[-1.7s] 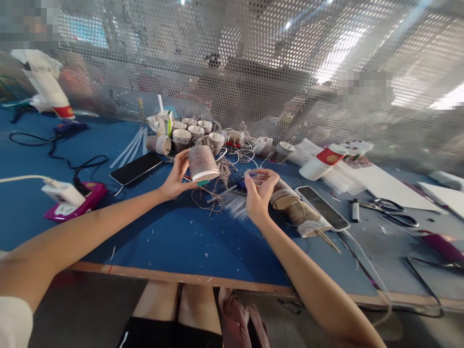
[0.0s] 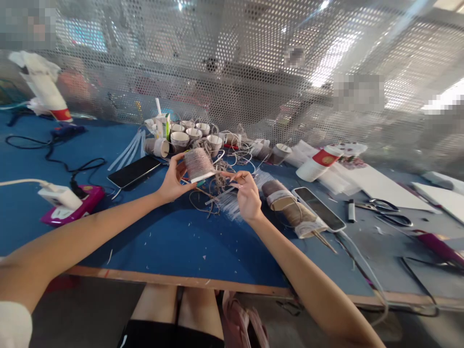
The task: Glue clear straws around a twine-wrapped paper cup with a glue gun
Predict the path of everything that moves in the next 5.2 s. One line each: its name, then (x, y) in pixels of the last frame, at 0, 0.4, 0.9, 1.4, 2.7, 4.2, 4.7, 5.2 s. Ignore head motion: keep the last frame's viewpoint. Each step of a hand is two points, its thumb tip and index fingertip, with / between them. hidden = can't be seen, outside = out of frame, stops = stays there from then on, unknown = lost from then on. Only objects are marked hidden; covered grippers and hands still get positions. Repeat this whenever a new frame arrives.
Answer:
twine-wrapped paper cup: (199, 165) (195, 162) (202, 169) (208, 178) (192, 160) stops
blue hot glue gun: (259, 196) (259, 196) (259, 196) (259, 196) (250, 174) (242, 178) stops
left hand: (198, 185)/(187, 156) (196, 182)/(181, 152) (199, 192)/(192, 157) (201, 198)/(204, 163) (197, 177)/(180, 151) (197, 178)/(181, 153) stops
right hand: (236, 184)/(236, 179) (249, 177)/(259, 174) (213, 195)/(228, 164) (211, 195)/(221, 167) (237, 171)/(238, 185) (225, 177)/(233, 191) stops

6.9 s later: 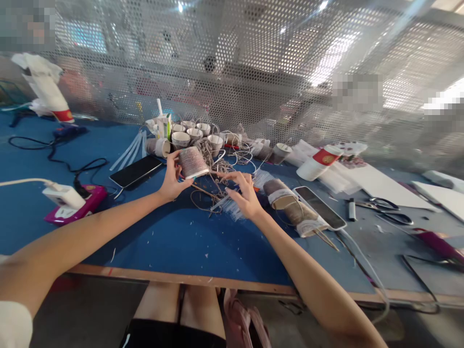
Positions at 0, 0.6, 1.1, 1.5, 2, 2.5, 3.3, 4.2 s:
twine-wrapped paper cup: (194, 162) (196, 164) (196, 163) (197, 164) (196, 163) (196, 162) (212, 182) (189, 156)
left hand: (194, 179)/(182, 153) (198, 180)/(184, 156) (196, 182)/(184, 157) (194, 184)/(184, 158) (197, 182)/(184, 157) (196, 184)/(183, 158) (200, 200)/(207, 164) (195, 174)/(173, 146)
right hand: (227, 189)/(222, 181) (223, 194)/(224, 185) (231, 190)/(233, 183) (237, 185)/(239, 181) (219, 203)/(216, 196) (221, 195)/(223, 188) (212, 200)/(233, 182) (247, 174)/(252, 162)

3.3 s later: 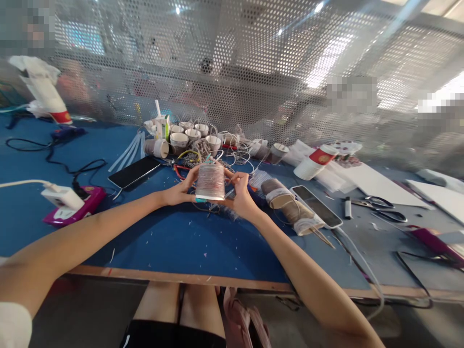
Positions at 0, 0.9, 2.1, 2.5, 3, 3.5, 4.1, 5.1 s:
twine-wrapped paper cup: (210, 182) (188, 156) (189, 158) (191, 160) stops
blue hot glue gun: (255, 194) (251, 190) (253, 168) (233, 180) (232, 182) (236, 179) (241, 177) (258, 194)
left hand: (199, 200)/(206, 164) (194, 174)/(171, 147) (195, 174)/(176, 148) (197, 176)/(179, 150) (197, 177)/(181, 151) (197, 177)/(181, 151) (196, 180)/(180, 153) (196, 175)/(181, 150)
right hand: (211, 200)/(231, 182) (245, 174)/(250, 162) (240, 171)/(239, 173) (216, 183)/(223, 195) (213, 185)/(224, 194) (217, 180)/(228, 191) (221, 178)/(231, 188) (226, 191)/(223, 175)

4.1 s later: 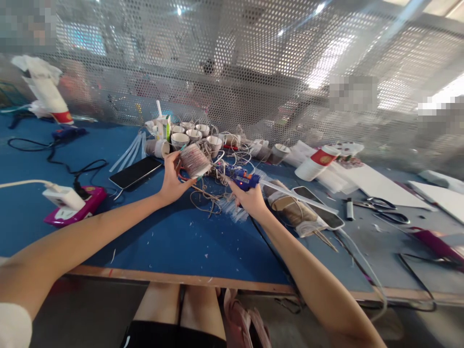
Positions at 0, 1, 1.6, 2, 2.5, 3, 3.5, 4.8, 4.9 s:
twine-wrapped paper cup: (195, 160) (193, 161) (194, 162) (195, 162) (198, 163) (197, 163) (207, 172) (196, 163) (196, 161)
blue hot glue gun: (242, 178) (259, 195) (259, 195) (259, 195) (259, 195) (259, 195) (259, 195) (251, 184) (251, 183)
left hand: (197, 180)/(180, 153) (197, 176)/(182, 151) (198, 177)/(182, 152) (197, 178)/(183, 153) (199, 182)/(185, 157) (197, 183)/(183, 158) (199, 192)/(197, 160) (199, 178)/(185, 153) (199, 178)/(184, 154)
right hand: (222, 178)/(232, 188) (227, 191)/(224, 175) (215, 196)/(213, 193) (233, 179)/(234, 179) (222, 194)/(221, 192) (240, 177)/(241, 182) (219, 188)/(235, 185) (247, 194)/(259, 182) (250, 189)/(261, 180)

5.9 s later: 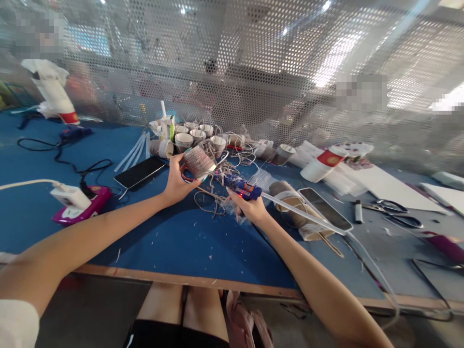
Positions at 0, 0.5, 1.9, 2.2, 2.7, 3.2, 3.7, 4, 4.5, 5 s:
twine-wrapped paper cup: (199, 161) (199, 161) (199, 162) (198, 162) (199, 162) (198, 163) (200, 163) (200, 163) (206, 166) (215, 182)
blue hot glue gun: (242, 186) (242, 185) (247, 181) (255, 181) (263, 197) stops
left hand: (203, 179)/(188, 155) (202, 178)/(187, 155) (202, 181)/(186, 156) (201, 178)/(187, 153) (200, 177)/(187, 152) (202, 179)/(187, 153) (203, 182)/(189, 157) (202, 182)/(188, 157) (203, 188)/(193, 156) (205, 199)/(208, 163)
right hand: (223, 190)/(232, 200) (224, 188)/(237, 201) (231, 181)/(241, 193) (252, 188)/(257, 183) (223, 203)/(216, 191) (227, 196)/(224, 187) (225, 202)/(225, 195) (231, 193)/(233, 189) (227, 190)/(238, 179) (219, 197)/(238, 186)

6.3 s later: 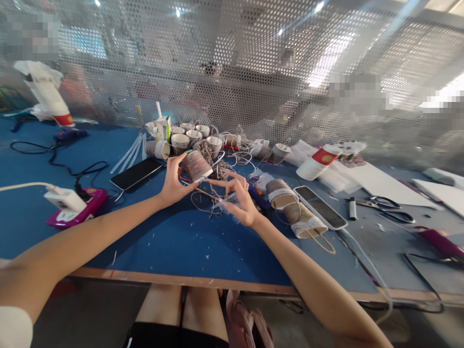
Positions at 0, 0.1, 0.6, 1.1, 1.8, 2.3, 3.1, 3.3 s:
twine-wrapped paper cup: (197, 166) (197, 166) (196, 166) (195, 164) (196, 166) (189, 161) (191, 161) (192, 163)
blue hot glue gun: (257, 195) (257, 195) (257, 195) (257, 195) (257, 195) (251, 184) (263, 167) (249, 172)
left hand: (201, 181)/(187, 153) (201, 181)/(187, 153) (200, 181)/(186, 153) (198, 181)/(182, 153) (198, 180)/(184, 154) (196, 175)/(176, 152) (198, 177)/(180, 155) (198, 178)/(180, 157)
right hand: (220, 201)/(220, 195) (222, 200)/(226, 195) (220, 200)/(227, 197) (238, 182)/(243, 185) (234, 181)/(238, 185) (250, 187)/(256, 177) (251, 165)/(248, 174) (229, 176)/(237, 186)

